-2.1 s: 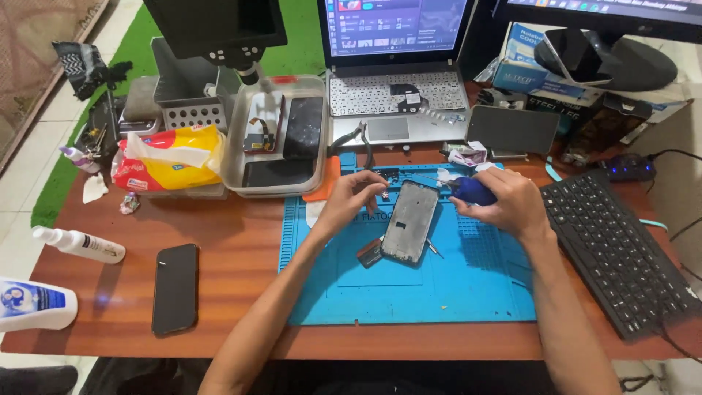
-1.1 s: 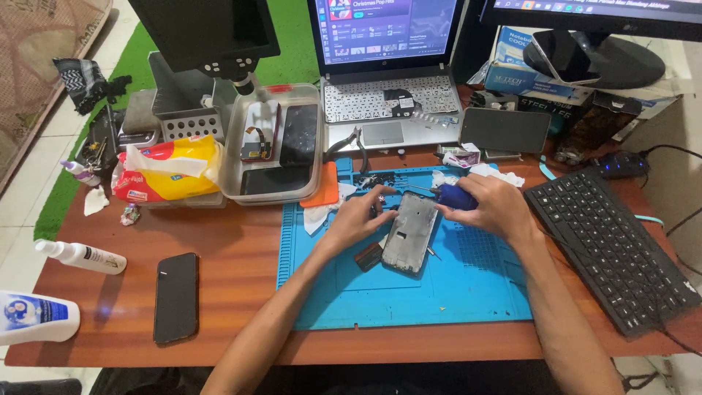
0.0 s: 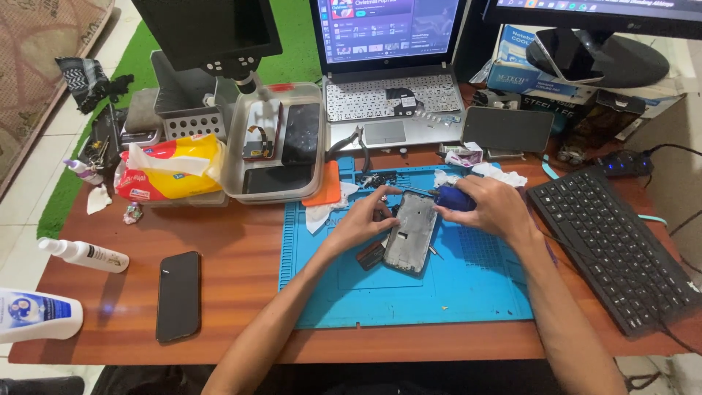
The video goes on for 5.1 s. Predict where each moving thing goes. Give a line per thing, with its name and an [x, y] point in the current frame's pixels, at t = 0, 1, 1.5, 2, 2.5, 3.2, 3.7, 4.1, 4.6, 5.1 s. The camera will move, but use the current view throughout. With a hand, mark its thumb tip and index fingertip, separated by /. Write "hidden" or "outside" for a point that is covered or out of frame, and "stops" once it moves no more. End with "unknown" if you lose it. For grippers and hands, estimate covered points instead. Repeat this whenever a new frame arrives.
gray phone chassis: [411, 232] [385, 204] [366, 197] [365, 193] [362, 192] stops
blue rotary glue remover tool: [456, 199] [454, 200] [452, 197] [447, 201] [443, 202] [444, 204] stops
left hand: [397, 222]/[402, 192] [372, 190]/[379, 177] [355, 173]/[359, 172] [352, 170]/[371, 165] [353, 168]/[375, 171] [351, 166]/[374, 173] [349, 163]/[376, 171] stops
right hand: [436, 213]/[453, 192] [433, 211]/[451, 191] [433, 207]/[450, 189] [430, 210]/[439, 191] [426, 215]/[437, 196] [425, 220]/[437, 203] [424, 219]/[434, 202] [426, 218]/[436, 199] [423, 218]/[431, 201] [424, 221]/[431, 204]

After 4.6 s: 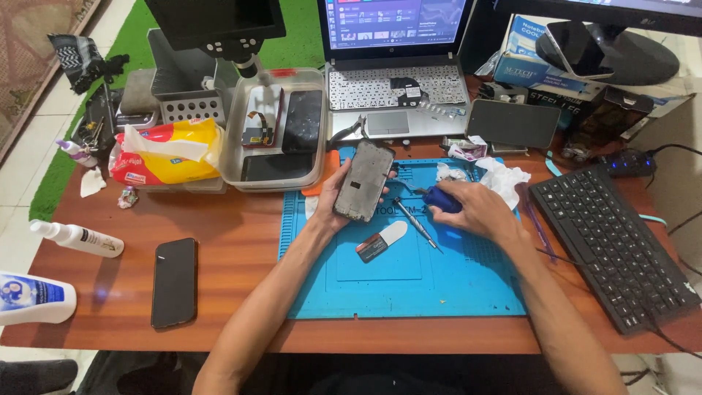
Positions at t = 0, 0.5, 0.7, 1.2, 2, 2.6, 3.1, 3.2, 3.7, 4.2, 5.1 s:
left hand: [351, 153]/[382, 163] [347, 153]/[380, 160] [349, 157]/[368, 154] [355, 160]/[363, 152] [349, 159]/[373, 161] [346, 157]/[368, 159] [344, 156]/[372, 160] [344, 156]/[372, 160] [343, 153]/[373, 158] stops

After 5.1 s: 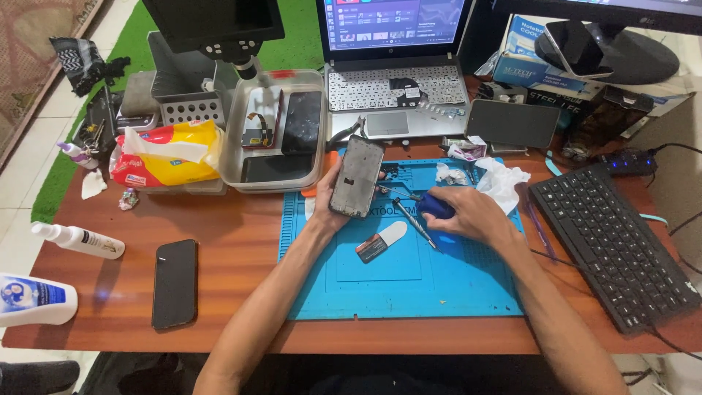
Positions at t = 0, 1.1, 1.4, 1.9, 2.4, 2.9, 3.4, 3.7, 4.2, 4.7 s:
left hand: [340, 151]/[369, 155] [338, 155]/[367, 156] [336, 150]/[369, 153] [337, 151]/[366, 153] [340, 161]/[362, 153] [342, 155]/[356, 143] [340, 155]/[355, 139] stops
right hand: [419, 221]/[427, 200] [419, 223]/[426, 203] [419, 227]/[426, 204] [421, 226]/[429, 204] [421, 217]/[429, 201] [420, 225]/[428, 203] [420, 230]/[428, 209] [416, 231]/[424, 214] stops

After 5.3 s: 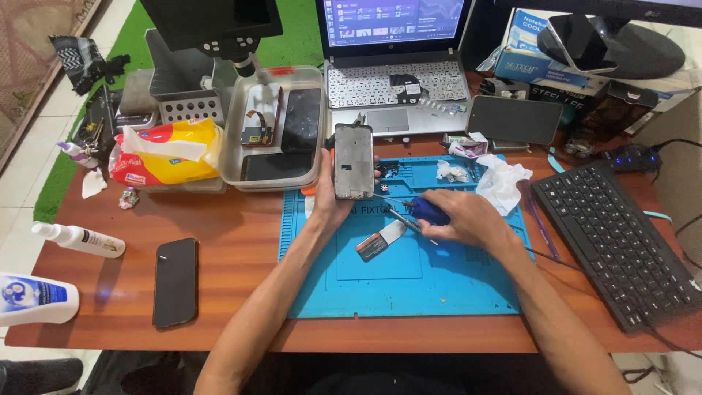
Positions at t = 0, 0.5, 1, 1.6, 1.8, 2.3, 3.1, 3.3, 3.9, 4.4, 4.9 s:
gray phone chassis: [354, 162] [358, 165] [361, 170] stops
left hand: [322, 146]/[364, 144] [337, 152]/[363, 149] [346, 158]/[366, 157] [347, 158]/[367, 158] [347, 157]/[368, 158] [346, 157]/[369, 156] [347, 158]/[368, 156] [348, 158]/[367, 158] [347, 158]/[367, 159] [348, 158]/[369, 158] [353, 157]/[375, 163]
right hand: [416, 229]/[421, 201] [416, 226]/[423, 198] [414, 229]/[421, 203] [412, 224]/[421, 203] [413, 223]/[421, 202] [413, 220]/[421, 202] [413, 226]/[421, 204] [413, 226]/[420, 204] [413, 222]/[422, 203] [412, 221]/[422, 205] [415, 214]/[425, 202]

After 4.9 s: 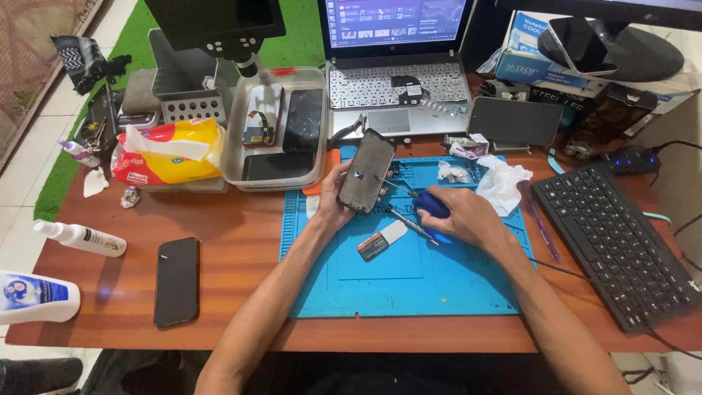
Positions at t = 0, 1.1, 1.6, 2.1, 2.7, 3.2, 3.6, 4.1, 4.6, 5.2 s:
gray phone chassis: [366, 171] [370, 175] [365, 174] [365, 174] [365, 174] [360, 165] [359, 163] [363, 169] [356, 160] [343, 166]
left hand: [355, 156]/[377, 162] [361, 153]/[380, 161] [354, 155]/[376, 163] [360, 164]/[376, 165] [366, 173]/[376, 165] [361, 172]/[374, 158] [349, 161]/[379, 165] [383, 187]/[388, 173] [366, 166]/[379, 164] [367, 178]/[376, 160]
right hand: [416, 213]/[426, 202] [417, 202]/[432, 190] stops

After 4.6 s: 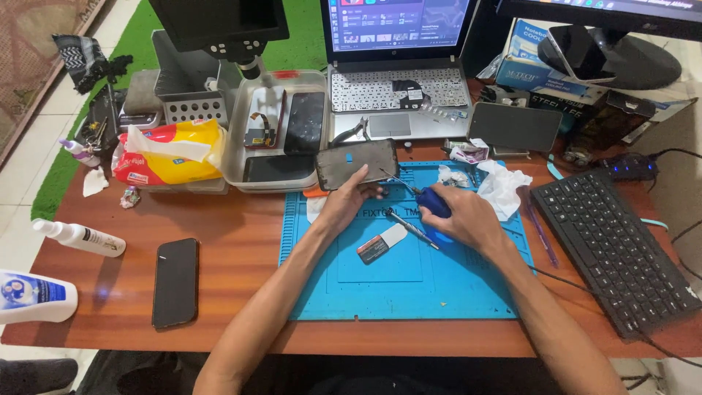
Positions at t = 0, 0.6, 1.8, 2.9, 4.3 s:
gray phone chassis: [356, 163] [343, 169] [340, 161] [339, 155] [387, 161]
blue rotary glue remover tool: [434, 202] [434, 202] [434, 205] [444, 190] [445, 190]
left hand: [366, 170]/[380, 168] [367, 181]/[377, 164] [367, 176]/[367, 164] [369, 171]/[369, 179] [391, 187]/[389, 187]
right hand: [414, 210]/[426, 193] [416, 208]/[428, 194] [414, 211]/[428, 200] [429, 197]/[445, 180] [429, 191]/[436, 168]

